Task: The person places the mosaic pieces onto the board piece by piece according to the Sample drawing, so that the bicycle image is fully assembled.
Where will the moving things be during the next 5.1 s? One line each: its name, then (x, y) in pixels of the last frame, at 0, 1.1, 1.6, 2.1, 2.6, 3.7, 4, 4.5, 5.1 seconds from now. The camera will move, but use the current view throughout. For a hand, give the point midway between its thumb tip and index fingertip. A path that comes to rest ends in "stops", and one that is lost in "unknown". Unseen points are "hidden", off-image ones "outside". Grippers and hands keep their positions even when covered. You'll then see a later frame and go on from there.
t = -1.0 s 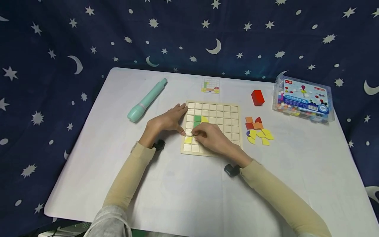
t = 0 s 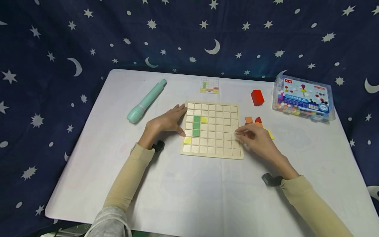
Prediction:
yellow quarter-circle mosaic piece: hidden (257, 132) (246, 133) (228, 137) (209, 140) (195, 141) stops
right hand: (239, 135) (255, 134) (248, 131) (229, 134) (209, 137) (195, 139) (196, 139) (214, 134) (249, 133)

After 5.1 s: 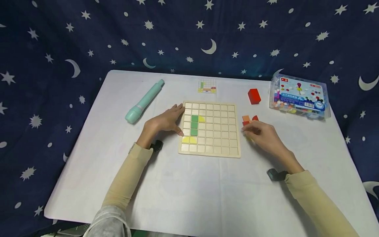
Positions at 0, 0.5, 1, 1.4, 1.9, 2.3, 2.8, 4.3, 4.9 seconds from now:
yellow quarter-circle mosaic piece: (250, 131) (250, 131) (250, 131) (252, 133) (246, 132) (235, 131) (217, 134) (186, 144) (184, 147)
right hand: (246, 132) (253, 132) (250, 133) (251, 134) (247, 133) (237, 131) (217, 133) (185, 143) (184, 145)

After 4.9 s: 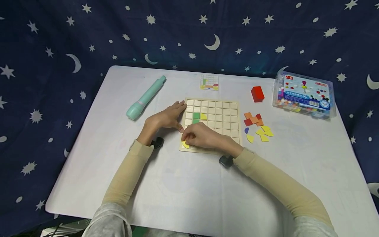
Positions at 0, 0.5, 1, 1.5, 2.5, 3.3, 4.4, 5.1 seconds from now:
yellow quarter-circle mosaic piece: (250, 138) (250, 138) (250, 138) (250, 138) (250, 138) (250, 138) (232, 134) (210, 139)
right hand: (185, 143) (185, 142) (195, 140) (216, 139) (254, 137) (250, 140) (232, 136) (211, 139)

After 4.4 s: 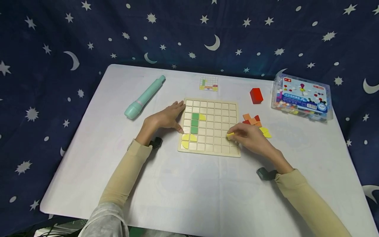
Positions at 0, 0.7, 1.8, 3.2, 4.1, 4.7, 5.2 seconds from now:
yellow quarter-circle mosaic piece: (230, 135) (209, 139) (194, 145) stops
right hand: (231, 137) (210, 140) (197, 145) (218, 135) (253, 123) stops

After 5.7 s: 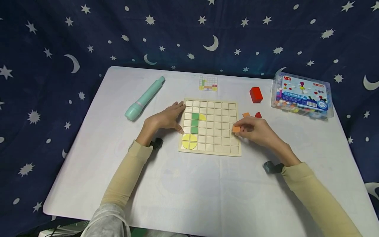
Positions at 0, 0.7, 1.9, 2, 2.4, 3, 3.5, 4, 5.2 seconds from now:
orange square mosaic piece: (236, 130) (214, 135) (202, 138) stops
right hand: (238, 131) (214, 137) (202, 141) (202, 141) (206, 139) (227, 132) (245, 121) (248, 116) (247, 116)

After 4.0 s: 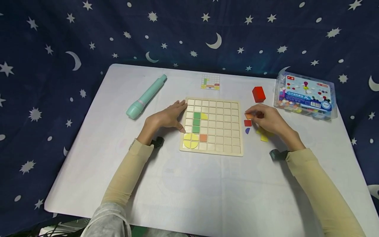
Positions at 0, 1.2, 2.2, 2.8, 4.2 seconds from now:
orange square mosaic piece: (249, 116) (247, 118) (223, 134) (213, 137) (211, 139)
right hand: (250, 116) (250, 116) (226, 134) (216, 139) (225, 135)

